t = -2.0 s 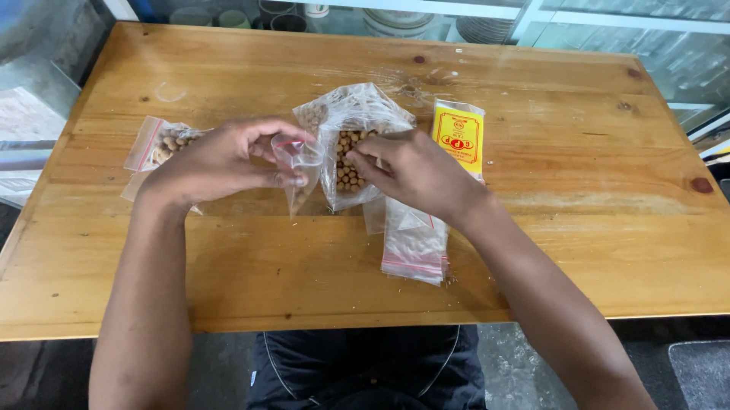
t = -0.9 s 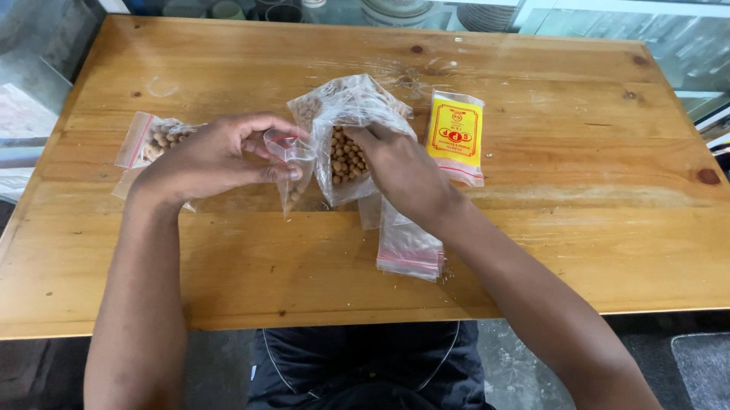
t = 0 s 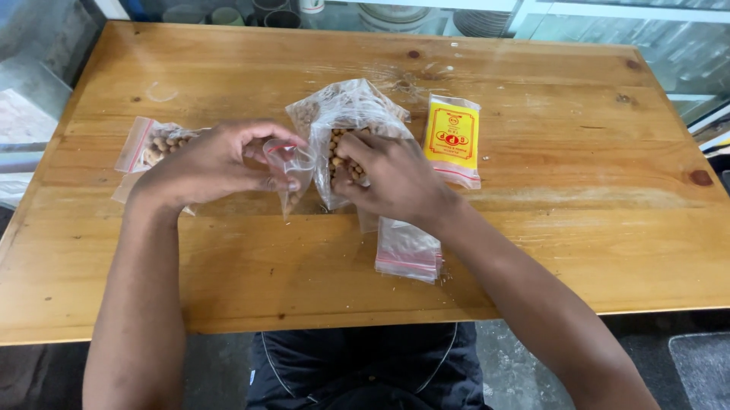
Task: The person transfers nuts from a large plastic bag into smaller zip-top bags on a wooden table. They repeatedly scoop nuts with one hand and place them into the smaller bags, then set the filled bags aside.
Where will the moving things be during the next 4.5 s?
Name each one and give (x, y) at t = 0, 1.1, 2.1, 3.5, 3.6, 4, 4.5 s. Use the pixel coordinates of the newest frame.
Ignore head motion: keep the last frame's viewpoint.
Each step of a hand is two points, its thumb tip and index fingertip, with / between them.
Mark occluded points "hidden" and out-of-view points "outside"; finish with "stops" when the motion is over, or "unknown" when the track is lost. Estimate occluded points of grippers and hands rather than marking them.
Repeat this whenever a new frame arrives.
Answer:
left hand: (298, 193)/(304, 149) (298, 186)/(312, 150) (298, 179)/(308, 143) stops
right hand: (343, 176)/(345, 163) (377, 157)/(376, 97) (352, 173)/(322, 158) (365, 164)/(339, 144) (338, 180)/(326, 153) (365, 161)/(340, 143) (357, 170)/(341, 164)

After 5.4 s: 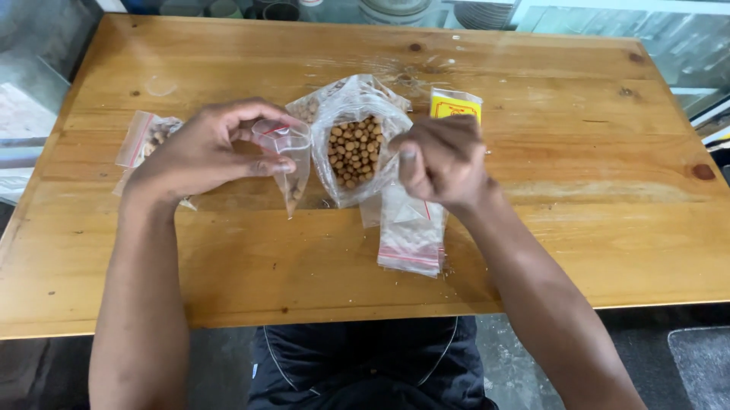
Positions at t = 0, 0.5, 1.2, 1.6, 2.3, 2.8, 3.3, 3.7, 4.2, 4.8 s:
left hand: (290, 170)/(305, 131) (291, 181)/(306, 142) (296, 186)/(307, 147) (293, 187)/(303, 147) (297, 189)/(313, 145) (300, 193)/(317, 149) (306, 195)/(311, 144) (297, 188)/(295, 129) stops
right hand: (409, 142)/(396, 155) (356, 173)/(329, 150) (359, 156)/(341, 126) (338, 188)/(327, 146) (342, 177)/(343, 166) (330, 164)/(329, 142) (345, 154)/(348, 160) (351, 182)/(340, 162) (344, 159)/(329, 146) (351, 170)/(337, 160)

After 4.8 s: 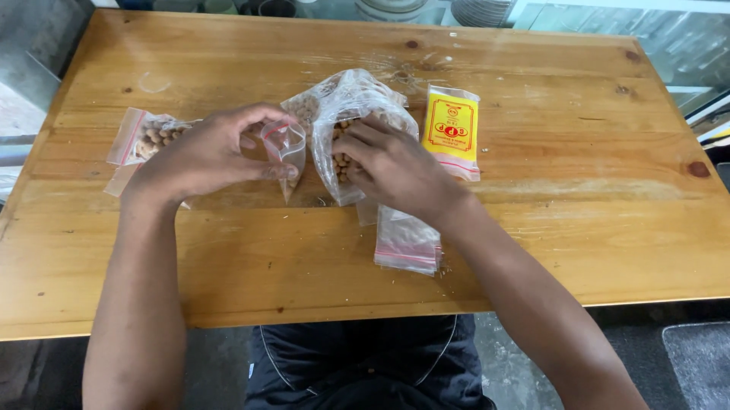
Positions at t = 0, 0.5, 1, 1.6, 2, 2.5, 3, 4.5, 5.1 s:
small clear zip-top bag with a few nuts: (285, 158) (286, 158) (284, 158) (285, 175) (294, 175) (294, 173) (282, 152) (272, 146) (276, 152)
left hand: (293, 184)/(291, 128) (296, 173)/(300, 128) (293, 171)/(299, 127) (291, 185)/(305, 145) (302, 194)/(315, 150) (299, 190)/(316, 148) (289, 166)/(292, 122) (286, 151)/(284, 112) (289, 160)/(290, 121)
right hand: (351, 166)/(337, 156) (337, 181)/(326, 162) (341, 183)/(338, 160) (338, 167)/(340, 156) (344, 141)/(348, 122) (357, 134)/(345, 122) (346, 186)/(362, 191) (365, 153)/(348, 123) (333, 145)/(340, 141)

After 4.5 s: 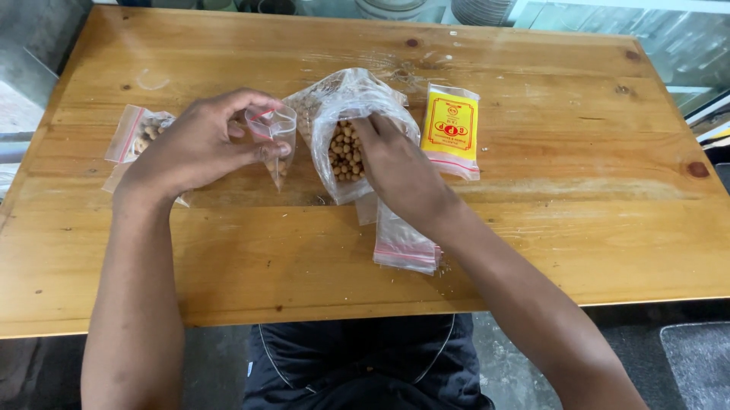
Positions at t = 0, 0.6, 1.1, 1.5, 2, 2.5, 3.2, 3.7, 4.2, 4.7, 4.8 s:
small clear zip-top bag with a few nuts: (274, 143) (278, 150) (286, 162) (295, 168) (280, 149) (273, 136) (261, 106) (266, 123) (276, 123) (285, 148) (288, 158)
left hand: (288, 149)/(285, 110) (290, 158)/(292, 119) (291, 180)/(305, 136) (295, 190)/(313, 138) (275, 165)/(294, 121) (256, 134)/(262, 112) (268, 95)/(268, 83) (275, 110)/(260, 109) (279, 129)/(272, 107) (278, 136)/(276, 120) (288, 144)/(287, 132)
right hand: (366, 151)/(349, 121) (334, 143)/(341, 139) (341, 156)/(338, 149) (322, 150)/(317, 129) (370, 134)/(368, 140) (365, 137)/(362, 139) (362, 140)/(358, 143) (365, 139)/(366, 143) (364, 136)/(364, 144) (318, 159)/(320, 132) (314, 164)/(314, 135)

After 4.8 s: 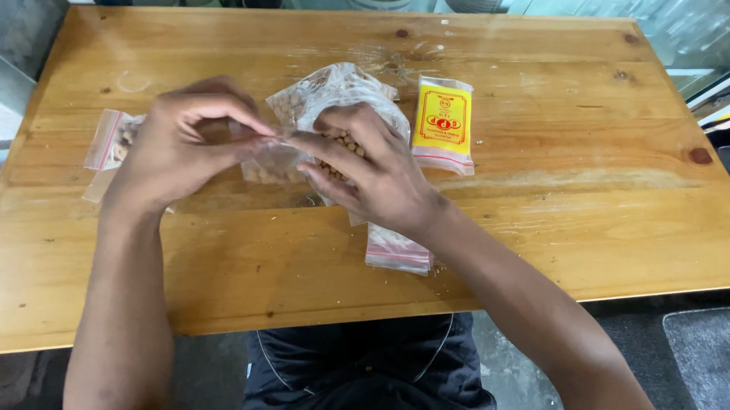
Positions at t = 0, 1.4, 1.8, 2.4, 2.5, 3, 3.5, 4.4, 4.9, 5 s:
small clear zip-top bag with a few nuts: (271, 157) (281, 180) (283, 203) (279, 199) (280, 199) (260, 178) (263, 152) (268, 163) stops
left hand: (271, 142)/(269, 130) (291, 210)/(328, 162) (290, 244)/(309, 223) (297, 226)/(301, 213) (305, 229)/(295, 219) (274, 202)/(290, 169) (284, 177)/(285, 137) (288, 186)/(291, 152) (291, 182)/(296, 143) (290, 184)/(293, 143)
right hand: (299, 163)/(295, 132) (292, 195)/(291, 180) (298, 185)/(302, 187) (301, 196)/(295, 208) (301, 203)/(287, 203) (355, 131)/(335, 123) (345, 156)/(328, 151) (326, 170)/(315, 158) (366, 146)/(328, 140) (344, 164)/(321, 157)

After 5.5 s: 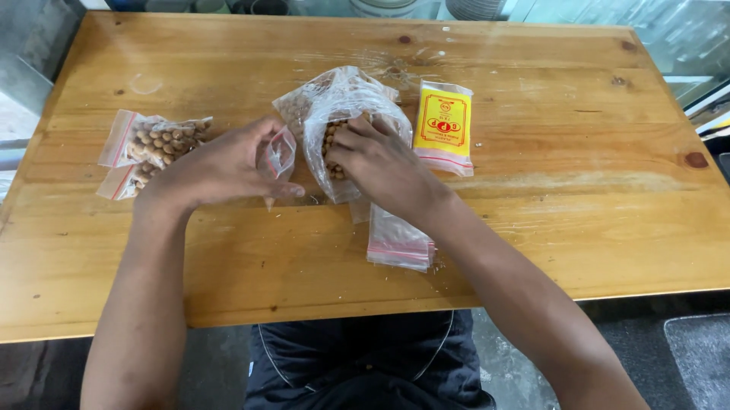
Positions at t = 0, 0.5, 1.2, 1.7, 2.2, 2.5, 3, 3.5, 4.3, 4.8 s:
left hand: (302, 196)/(292, 156) (297, 189)/(289, 153) (296, 197)/(292, 149) (321, 200)/(303, 155) (318, 207)/(311, 159) (303, 196)/(288, 147) (307, 197)/(294, 149) (296, 188)/(285, 155) stops
right hand: (349, 166)/(335, 164) (352, 167)/(332, 170) (334, 171)/(335, 172) (327, 170)/(323, 164) (343, 140)/(347, 149) (337, 186)/(330, 162) (338, 177)/(331, 161) (363, 157)/(342, 129) (377, 145)/(343, 124) (343, 155)/(325, 147)

